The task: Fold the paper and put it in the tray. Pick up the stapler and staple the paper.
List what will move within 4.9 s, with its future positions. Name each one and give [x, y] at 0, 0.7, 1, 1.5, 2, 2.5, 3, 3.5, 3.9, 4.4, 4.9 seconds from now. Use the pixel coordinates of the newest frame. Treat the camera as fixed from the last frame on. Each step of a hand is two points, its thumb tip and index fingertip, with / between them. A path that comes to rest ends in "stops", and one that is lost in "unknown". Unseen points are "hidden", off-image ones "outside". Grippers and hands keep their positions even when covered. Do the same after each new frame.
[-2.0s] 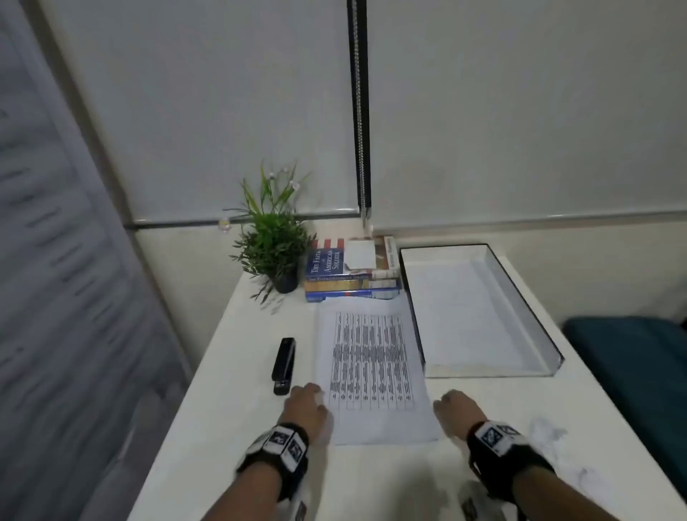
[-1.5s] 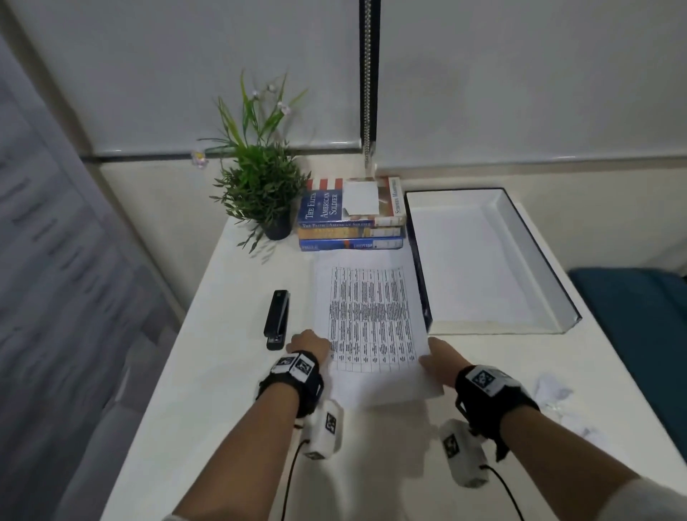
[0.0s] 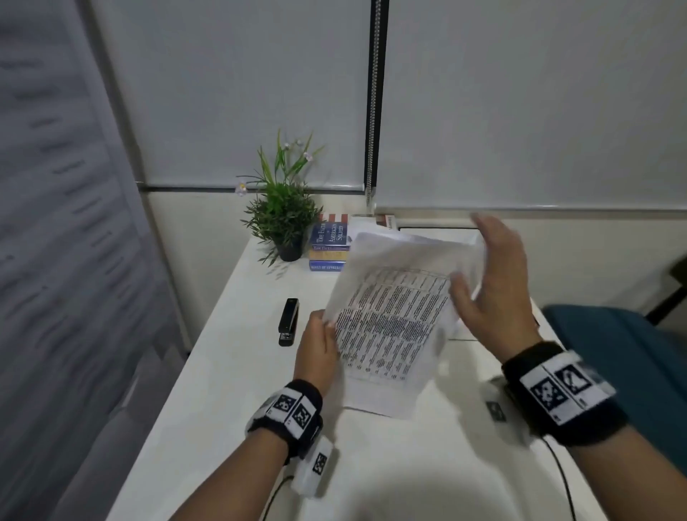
stack of printed paper sheets: [392, 320] [388, 341] [379, 352] [375, 345] [382, 345] [379, 380] [261, 447] [255, 425] [339, 395] [444, 397] [431, 389]
black stapler: [288, 321] [288, 321] [288, 321] [288, 321] [288, 321] [288, 321] [288, 321] [298, 313] [388, 256] [399, 240] [390, 250]
left hand: [331, 317]/[339, 313] [288, 311]/[285, 297] [275, 336]/[279, 315] [293, 362]/[285, 340] [311, 360]/[300, 351] [322, 323]/[316, 306] [192, 410]/[189, 412] [194, 392]/[201, 396] [290, 343]/[292, 344] [391, 321]/[388, 315] [387, 318]/[390, 318]
right hand: [453, 273]/[474, 216] [478, 313]/[473, 305] [464, 333]/[465, 321] [454, 374]/[446, 357] [485, 344]/[472, 334] [405, 286]/[399, 296] [320, 320]/[327, 324] [293, 314]/[302, 321] [382, 261]/[395, 252] [386, 240]/[399, 246] [378, 248]/[384, 267]

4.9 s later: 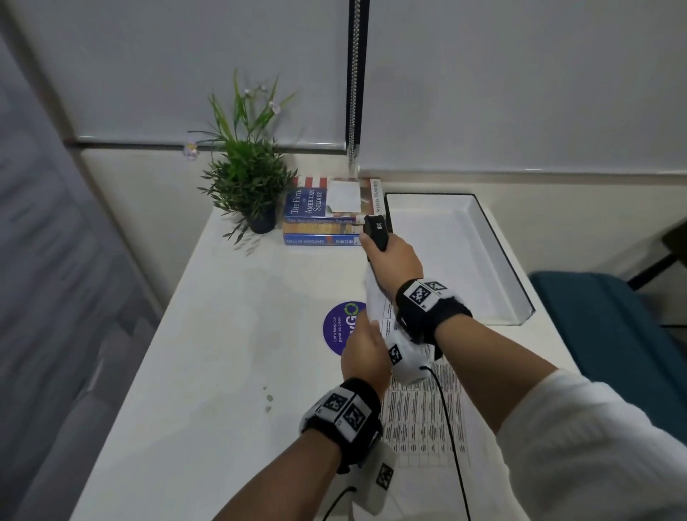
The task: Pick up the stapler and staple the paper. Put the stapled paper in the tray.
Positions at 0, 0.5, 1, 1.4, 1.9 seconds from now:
stack of printed paper sheets: [421, 400] [371, 379] [370, 383] [391, 306] [487, 257]
black stapler: [377, 233] [367, 261] [370, 268] stops
left hand: [372, 317]/[375, 313] [317, 337]/[322, 344] [316, 334]/[317, 339] [327, 248]/[326, 244] [435, 297]/[427, 299]
right hand: [362, 232]/[369, 252] [364, 248]/[382, 233] [378, 268]/[379, 258] [461, 288]/[461, 276] [549, 311]/[535, 311]

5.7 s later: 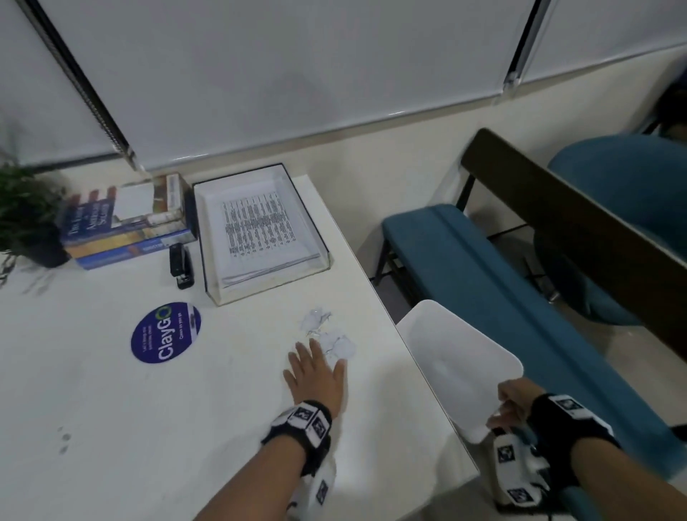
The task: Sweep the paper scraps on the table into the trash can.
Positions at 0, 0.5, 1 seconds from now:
white plastic trash can: [459, 365] [442, 340] [426, 328]
crumpled paper scrap: [338, 346] [421, 349] hidden
left hand: [336, 357]/[308, 337] [425, 353]/[403, 338] [337, 298]/[314, 291]
right hand: [503, 394]/[502, 395] [470, 364]/[472, 359] [456, 354]/[454, 352]

